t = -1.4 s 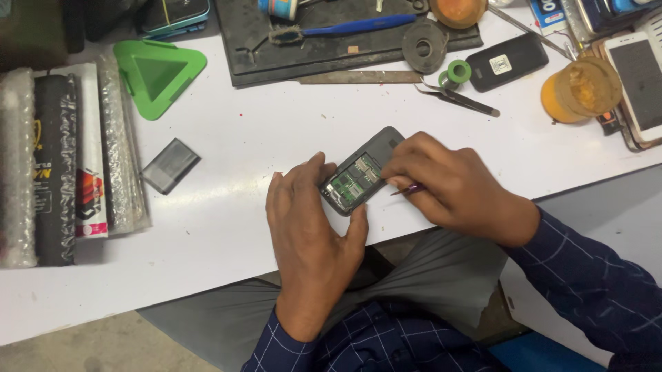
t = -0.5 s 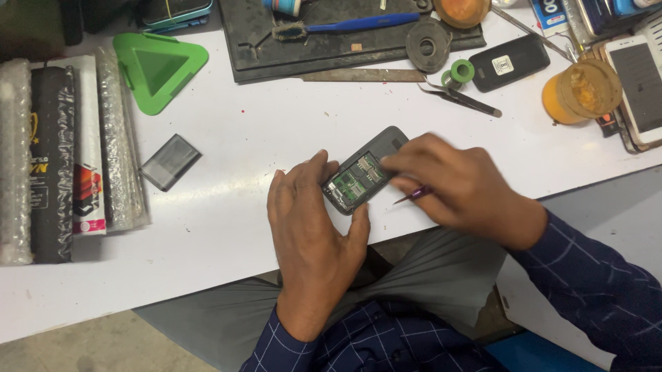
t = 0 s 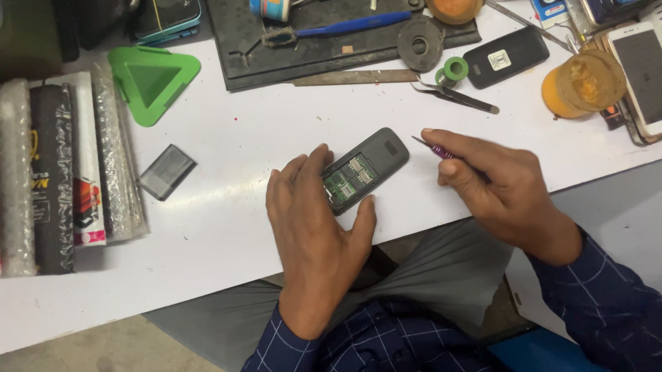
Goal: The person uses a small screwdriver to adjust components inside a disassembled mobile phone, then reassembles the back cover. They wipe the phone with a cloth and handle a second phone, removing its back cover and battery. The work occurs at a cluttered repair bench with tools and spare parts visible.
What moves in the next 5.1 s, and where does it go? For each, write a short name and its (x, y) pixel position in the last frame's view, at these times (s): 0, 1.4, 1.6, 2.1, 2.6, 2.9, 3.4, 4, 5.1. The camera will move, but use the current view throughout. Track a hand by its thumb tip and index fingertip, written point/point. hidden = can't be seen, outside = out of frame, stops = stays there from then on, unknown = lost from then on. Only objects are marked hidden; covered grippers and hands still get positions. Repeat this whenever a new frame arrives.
grey phone with open back: (364, 170) (409, 164) (407, 169) (418, 174) (389, 191) (376, 191) (360, 189) (336, 193) (331, 198)
small purple screwdriver: (443, 153) (470, 164) (457, 175) (448, 188) hidden hidden hidden hidden hidden
left hand: (364, 202)/(320, 149) (409, 187)/(378, 141) (406, 190)/(380, 147) (425, 200)/(427, 188) (390, 218)/(367, 178) (381, 215)/(355, 178) (367, 210)/(342, 176) (338, 221)/(312, 185) (333, 228)/(306, 192)
right hand: (444, 168)/(437, 139) (447, 172)/(438, 161) (433, 185)/(442, 176) (444, 215)/(443, 176) (448, 191)/(458, 182) (450, 196)/(414, 171) (448, 215)/(438, 201) (408, 228)/(389, 211) (420, 217)/(396, 194)

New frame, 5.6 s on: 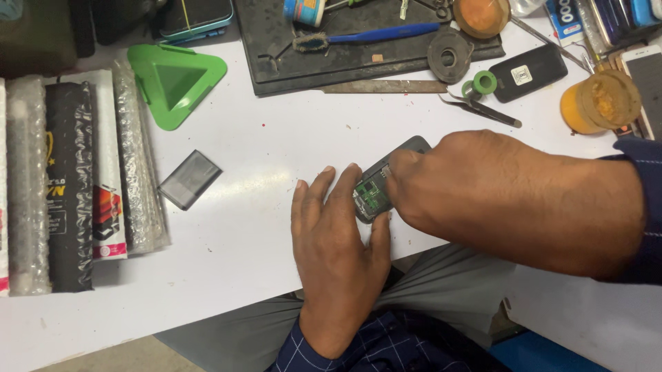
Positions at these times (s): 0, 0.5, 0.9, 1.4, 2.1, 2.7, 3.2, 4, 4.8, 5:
grey phone with open back: (382, 180) (394, 177) (396, 175) (388, 198) (398, 188) (397, 193) (420, 179) (447, 151) (446, 143) (445, 150)
small purple screwdriver: hidden hidden hidden hidden (259, 54) (246, 68) (426, 88) (550, 155) (549, 172) (530, 196)
left hand: (382, 216)/(354, 171) (390, 214)/(363, 169) (393, 215)/(368, 170) (401, 224)/(373, 182) (394, 224)/(356, 175) (395, 225)/(341, 165) (406, 222)/(361, 162) (446, 201)/(401, 161) (453, 201)/(410, 153) (446, 213)/(427, 172)
right hand: (459, 193)/(432, 162) (481, 206)/(474, 203) (463, 218)/(459, 197) (475, 215)/(470, 200) (288, 54)/(287, 42) (271, 51)/(269, 45) (407, 98)/(414, 87) (524, 154)/(524, 157) (520, 160)/(522, 158) (493, 190)/(491, 182)

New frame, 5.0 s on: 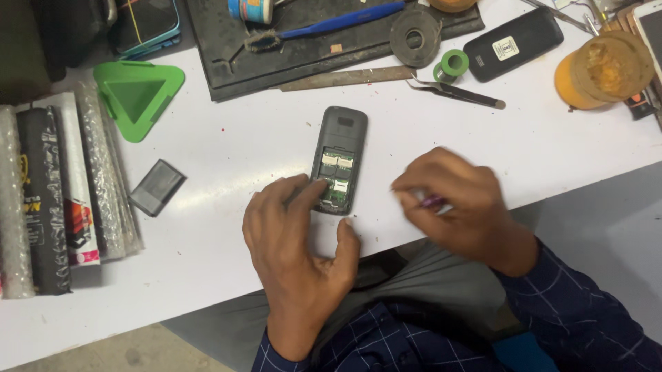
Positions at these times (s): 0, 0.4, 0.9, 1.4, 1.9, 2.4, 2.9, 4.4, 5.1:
grey phone with open back: (338, 160) (328, 169) (318, 173) (318, 175) (321, 173) (318, 176) (314, 177) (334, 190) (331, 194)
small purple screwdriver: (432, 202) (368, 238) (354, 246) (369, 252) (358, 240) (350, 235) (344, 229) (455, 185) (395, 196)
left hand: (344, 223)/(318, 185) (334, 226)/(307, 193) (321, 228)/(290, 195) (320, 231)/(290, 196) (320, 229)/(287, 195) (318, 234)/(283, 198) (316, 235)/(283, 199) (316, 224)/(338, 163) (338, 216)/(318, 170)
right hand: (397, 196)/(394, 188) (355, 228)/(346, 210) (345, 234)/(335, 216) (352, 231)/(341, 218) (345, 234)/(345, 222) (332, 229)/(347, 219) (329, 228)/(345, 214) (429, 193)/(427, 194) (386, 198)/(373, 186)

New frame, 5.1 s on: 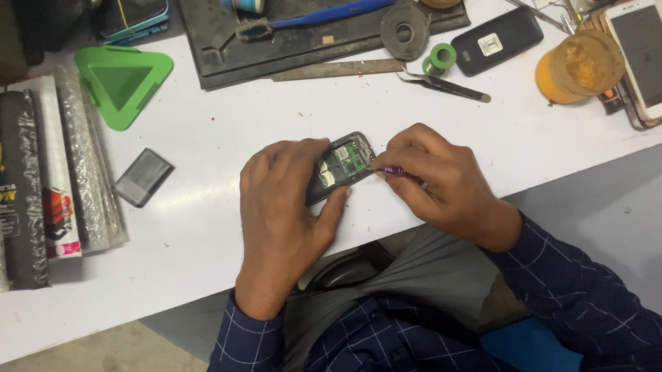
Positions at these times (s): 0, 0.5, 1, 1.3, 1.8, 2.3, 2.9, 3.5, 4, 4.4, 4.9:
grey phone with open back: (336, 168) (332, 166) (336, 164) (338, 164) (335, 165) (332, 164) (332, 163) (325, 164) (322, 164) (319, 164) (318, 160)
small purple screwdriver: (396, 172) (395, 177) (400, 189) (425, 163) (401, 166) (392, 162) hidden hidden hidden hidden hidden
left hand: (343, 190)/(325, 144) (342, 190)/(319, 143) (343, 188)/(323, 141) (343, 189)/(324, 139) (340, 190)/(315, 136) (338, 190)/(313, 136) (340, 189)/(313, 133) (339, 190)/(312, 131) (338, 188)/(310, 130) (338, 186)/(311, 128) (335, 182)/(309, 123)
right hand: (388, 174)/(376, 162) (384, 170)/(369, 161) (392, 180)/(377, 167) (414, 166)/(415, 139) (426, 179)/(414, 161) (423, 167)/(407, 155) (431, 173)/(413, 164) (418, 174)/(413, 161) (430, 180)/(416, 154) (433, 176)/(394, 141) (413, 171)/(384, 151)

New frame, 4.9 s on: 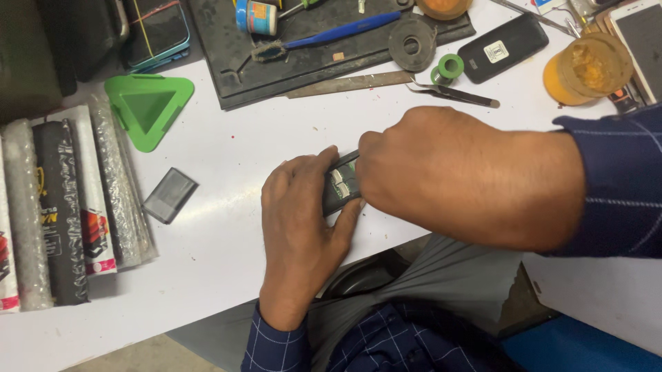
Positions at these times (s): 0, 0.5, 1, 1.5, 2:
grey phone with open back: (342, 183) (345, 178) (347, 175) (349, 174) (340, 157)
left hand: (358, 203)/(333, 150) (359, 199)/(331, 146) (360, 197)/(333, 145) (361, 196)/(333, 144) (341, 190)/(299, 134)
right hand: (437, 193)/(407, 174) (447, 188)/(422, 163) (444, 190)/(437, 179) (434, 187)/(436, 183) (406, 101)/(400, 79)

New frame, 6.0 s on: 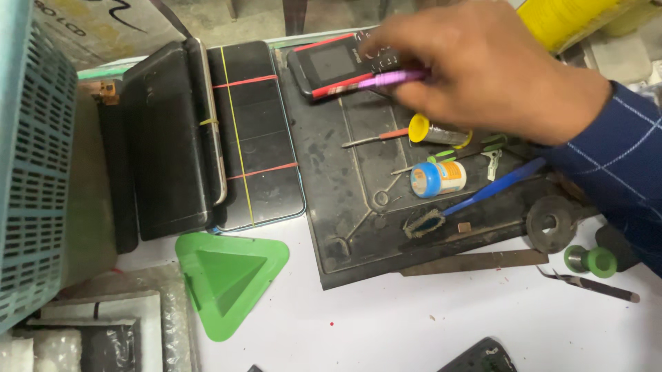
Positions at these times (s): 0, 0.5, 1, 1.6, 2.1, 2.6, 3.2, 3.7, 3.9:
grey phone with open back: (481, 360) outside outside outside outside outside outside outside outside
small purple screwdriver: (391, 79) (359, 112) (357, 122) (369, 126) (525, 215) outside outside outside outside
right hand: (396, 90)/(377, 54) (395, 100)/(388, 96) (404, 109)/(397, 101) (412, 117)/(414, 104) (523, 228)/(563, 215) outside outside outside outside

